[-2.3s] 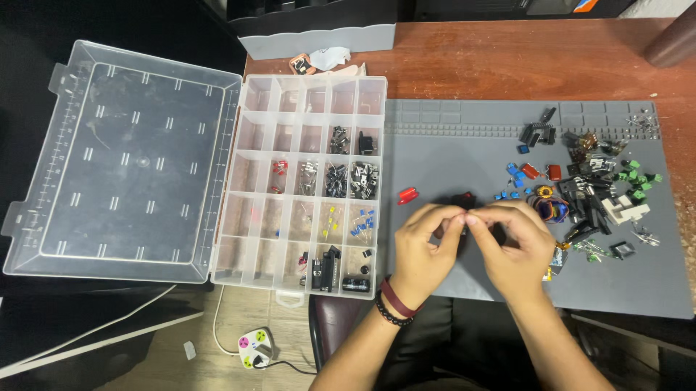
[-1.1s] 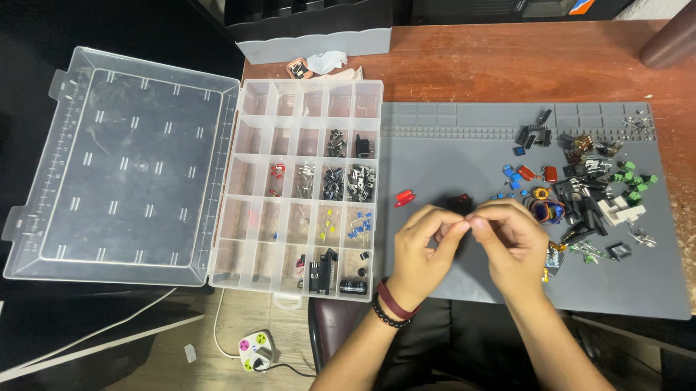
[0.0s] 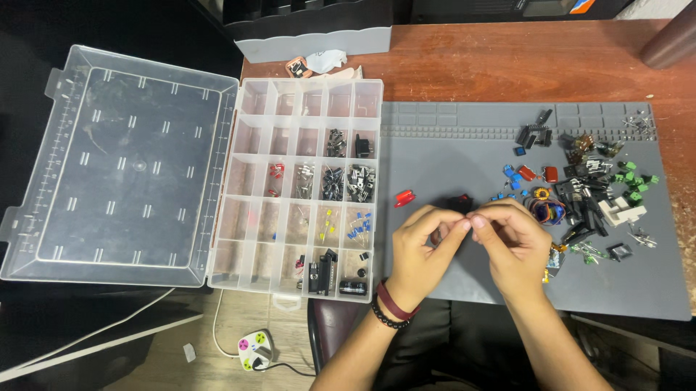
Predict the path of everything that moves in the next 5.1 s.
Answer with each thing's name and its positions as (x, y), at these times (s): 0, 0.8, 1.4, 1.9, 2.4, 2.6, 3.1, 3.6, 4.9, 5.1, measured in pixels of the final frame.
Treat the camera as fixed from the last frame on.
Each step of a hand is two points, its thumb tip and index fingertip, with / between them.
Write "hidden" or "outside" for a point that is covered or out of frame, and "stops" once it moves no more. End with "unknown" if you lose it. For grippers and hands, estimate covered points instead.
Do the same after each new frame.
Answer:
small red LED: hidden hidden (470, 218) (462, 220) (465, 219) (465, 219) (464, 217) hidden (416, 181) (329, 178)
left hand: (468, 221)/(465, 222) (466, 218)/(461, 220) (464, 219)/(470, 216) (471, 221)/(468, 216) (464, 221)/(462, 224) (461, 220)/(460, 224) (459, 216)/(461, 213) (468, 222)/(467, 218) (441, 213)/(447, 214) (442, 223)/(444, 216)
right hand: (476, 213)/(472, 220) (472, 214)/(469, 219) (478, 210)/(473, 218) (484, 211)/(477, 216) (468, 218)/(469, 221) (466, 218)/(469, 220) (470, 216)/(469, 214) (479, 216)/(473, 222) (429, 167)/(432, 179) (336, 172)/(331, 171)

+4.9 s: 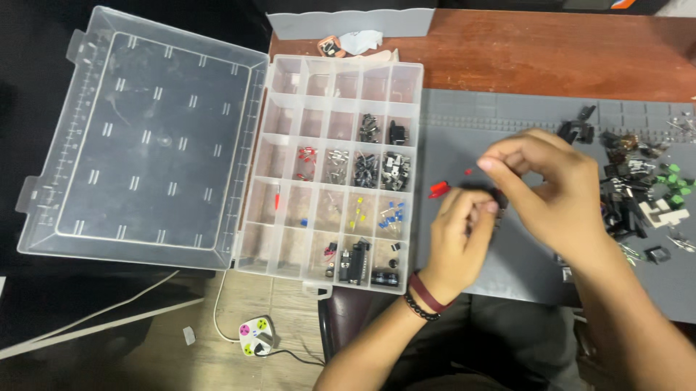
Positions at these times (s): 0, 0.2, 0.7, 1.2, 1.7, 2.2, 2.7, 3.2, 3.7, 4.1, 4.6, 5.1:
small red LED: (469, 172) (380, 164) hidden hidden hidden hidden hidden hidden hidden hidden hidden hidden
left hand: (488, 206)/(494, 207) (481, 217)/(484, 210) (482, 218)/(486, 204) (481, 200)/(486, 206) (469, 196)/(477, 199) (473, 196)/(480, 201) (475, 196)/(480, 199) (474, 196)/(479, 200) (474, 195)/(480, 201) (474, 196)/(480, 200) (477, 196)/(482, 202) (514, 210)/(527, 200)
right hand: (485, 157)/(486, 170) (387, 157)/(383, 156) (325, 142)/(315, 127) (630, 154)/(639, 157) (563, 213)/(565, 205) (548, 199)/(554, 175) (532, 205)/(534, 198) (534, 201)/(536, 198) (537, 199)/(538, 197) (542, 199)/(542, 196) (555, 193)/(554, 193) (511, 207)/(510, 207)

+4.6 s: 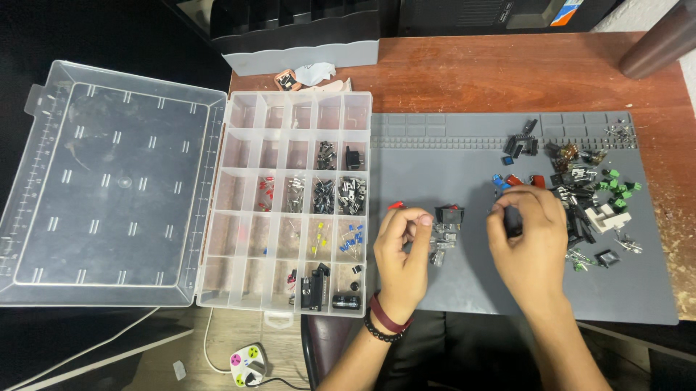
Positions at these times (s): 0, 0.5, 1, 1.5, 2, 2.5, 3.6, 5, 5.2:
small blue disc capacitor: hidden hidden (466, 224) (460, 227) (465, 232) (469, 237) (300, 144) stops
left hand: (424, 216)/(429, 221) (456, 228)/(465, 218) (459, 231)/(463, 221) (455, 227)/(459, 225) (461, 236)/(465, 238) (464, 238)/(462, 243) (441, 224)/(439, 231) (457, 231)/(458, 214) (454, 228)/(458, 216)
right hand: (501, 207)/(500, 207) (460, 223)/(458, 224) (467, 225)/(463, 227) (464, 235)/(463, 221) (472, 244)/(471, 231) (476, 241)/(466, 240) (308, 136)/(302, 133) (464, 215)/(465, 210) (462, 220)/(460, 216)

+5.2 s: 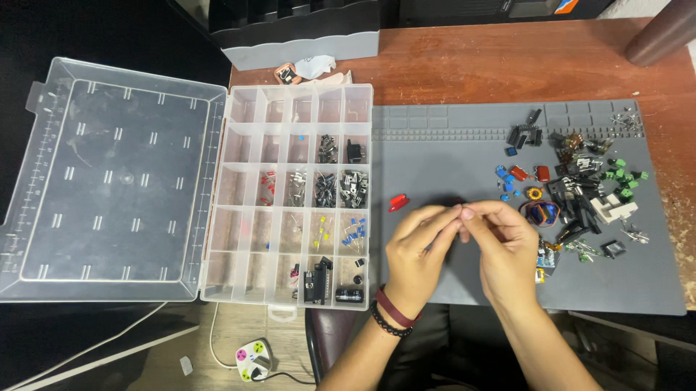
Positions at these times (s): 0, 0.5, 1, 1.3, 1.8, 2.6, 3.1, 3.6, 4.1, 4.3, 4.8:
small blue disc capacitor: hidden (463, 211) (468, 208) (467, 210) (465, 213) (462, 218) (470, 216) (478, 213) (486, 210) hidden hidden
left hand: (457, 220)/(461, 208) (459, 220)/(462, 208) (445, 215)/(451, 201) (457, 219)/(460, 203) (463, 226)/(466, 208) (445, 222)/(459, 219) (457, 227)/(466, 224) (459, 231)/(472, 213) (457, 225)/(465, 210) (464, 229)/(469, 212) (460, 229)/(468, 215)
right hand: (465, 212)/(463, 208) (463, 217)/(465, 211) (469, 215)/(474, 202) (471, 214)/(475, 207) (469, 219)/(468, 207) (461, 223)/(469, 216) (465, 232)/(467, 221) (471, 220)/(473, 219) (484, 213)/(487, 204) (477, 218)/(482, 211) (472, 223)/(477, 222)

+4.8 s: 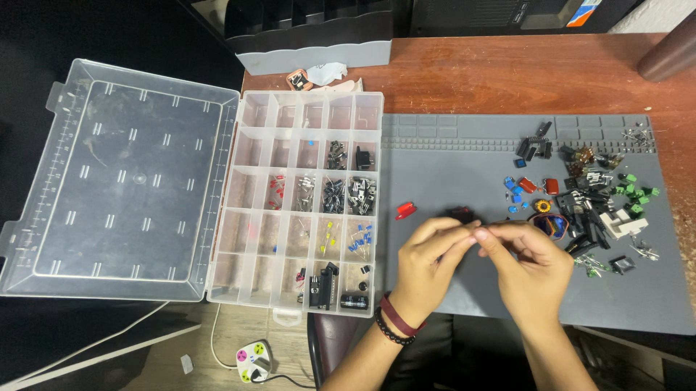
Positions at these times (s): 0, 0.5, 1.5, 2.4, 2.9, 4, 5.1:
left hand: (468, 238)/(476, 225) (460, 235)/(462, 236) (467, 238)/(472, 232) (453, 238)/(451, 227) (450, 237)/(450, 224) (447, 231)/(460, 225) (460, 232)/(462, 212)
right hand: (480, 232)/(485, 232) (470, 240)/(473, 230) (484, 235)/(481, 245) (362, 191)/(355, 176) (328, 142)/(312, 134) (525, 217)/(518, 206) (462, 224)/(468, 223)

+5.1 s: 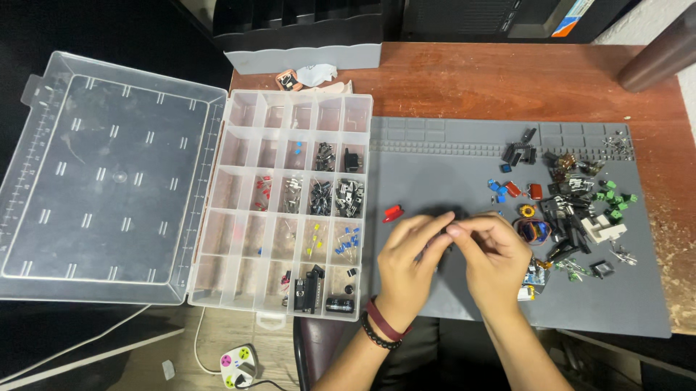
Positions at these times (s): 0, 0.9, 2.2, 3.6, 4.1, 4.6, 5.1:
left hand: (448, 233)/(450, 212) (445, 236)/(448, 231) (446, 237)/(454, 230) (449, 240)/(463, 234) (441, 232)/(450, 227) (420, 221)/(434, 222) (432, 230)/(435, 222)
right hand: (449, 225)/(456, 224) (453, 234)/(448, 231) (466, 230)/(456, 241) (458, 233)/(457, 237) (457, 231)/(459, 225) (443, 219)/(440, 216) (322, 166)/(315, 155)

